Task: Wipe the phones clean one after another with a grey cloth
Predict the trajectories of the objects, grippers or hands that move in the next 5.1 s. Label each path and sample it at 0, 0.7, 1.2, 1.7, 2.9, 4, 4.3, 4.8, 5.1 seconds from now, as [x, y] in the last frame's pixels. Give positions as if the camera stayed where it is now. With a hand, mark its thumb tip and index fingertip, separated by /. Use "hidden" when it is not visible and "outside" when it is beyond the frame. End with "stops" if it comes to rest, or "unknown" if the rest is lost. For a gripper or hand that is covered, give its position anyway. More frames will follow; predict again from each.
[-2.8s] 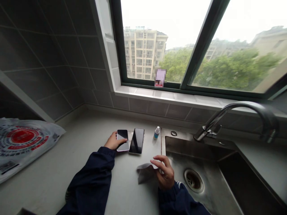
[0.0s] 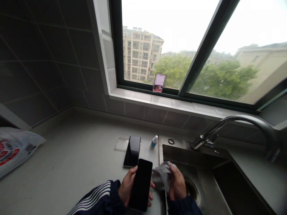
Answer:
black smartphone with rounded corners: [141, 185] [144, 180] [142, 180] [142, 180] [141, 180] [140, 180] [142, 186] stops
grey cloth: [162, 176] [145, 178] [147, 171] [147, 180] [145, 181] [144, 174] [145, 168] [148, 168] [149, 168]
left hand: [137, 165]/[153, 179] [135, 161]/[152, 169] [134, 161]/[151, 163] [132, 160]/[151, 166] [132, 160]/[151, 168] [133, 160]/[151, 164] [136, 163]/[150, 161] [137, 162]/[152, 163] [137, 162]/[152, 163]
right hand: [170, 164]/[168, 165] [141, 204]/[137, 185] [133, 197]/[136, 169] outside/[135, 186] outside/[132, 191] [135, 199]/[134, 178] [140, 183]/[142, 164] [146, 180]/[147, 163] [145, 181]/[148, 163]

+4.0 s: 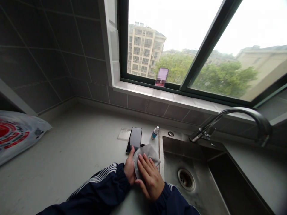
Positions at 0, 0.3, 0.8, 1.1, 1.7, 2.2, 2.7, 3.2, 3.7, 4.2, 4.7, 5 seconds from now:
black smartphone with rounded corners: [143, 164] [144, 169] [144, 168] [144, 167] [142, 164] [138, 155] [137, 154] [140, 161] [143, 171] [143, 173] [142, 164] [139, 161]
grey cloth: [146, 158] [147, 154] [150, 154] [151, 154] [146, 157] [140, 159] [137, 158] [145, 156] [149, 158] [149, 157] [144, 158] [142, 158]
left hand: [136, 147]/[152, 151] [139, 149]/[152, 148] [140, 148]/[154, 150] [140, 149]/[154, 150] [135, 148]/[152, 151] [128, 142]/[148, 149] [127, 142]/[144, 145] [132, 146]/[148, 145] [139, 151]/[154, 151] [139, 152]/[152, 152] [134, 148]/[149, 149] [132, 145]/[147, 145]
right hand: [138, 179]/[137, 161] [143, 166]/[144, 150] [148, 164]/[150, 149] [147, 165]/[150, 149] [136, 181]/[138, 159] [132, 191]/[128, 176] [132, 192]/[130, 170] [137, 178]/[140, 157] [147, 167]/[152, 150] [144, 170]/[149, 152] [135, 183]/[139, 159] [133, 186]/[134, 165]

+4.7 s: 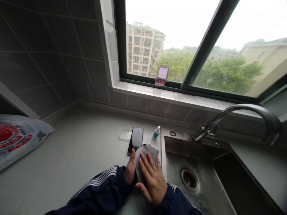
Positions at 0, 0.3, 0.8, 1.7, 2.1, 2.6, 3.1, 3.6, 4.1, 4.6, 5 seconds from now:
black smartphone with rounded corners: [143, 165] [141, 162] [139, 157] [145, 178] [145, 180] [145, 170] [144, 179] [143, 165] [142, 158] [140, 156] [142, 162]
grey cloth: [146, 159] [143, 159] [140, 160] [150, 158] [150, 160] [152, 162] [157, 163] [156, 156] [151, 152] [144, 155] [152, 150]
left hand: [135, 149]/[150, 150] [133, 145]/[148, 146] [129, 144]/[145, 145] [143, 156]/[157, 154] [144, 160]/[154, 156] [142, 151]/[157, 158] [146, 154]/[161, 163] [140, 148]/[152, 153] [138, 145]/[148, 149] [138, 144]/[151, 149] [140, 147]/[152, 154]
right hand: [137, 185]/[140, 161] [135, 188]/[135, 166] [138, 188]/[133, 175] [149, 170]/[147, 156] [155, 165]/[153, 153] [160, 161]/[158, 151] [163, 159]/[156, 152] [163, 158]/[158, 152] [153, 169]/[151, 154] [148, 185]/[145, 162] [153, 174]/[153, 153]

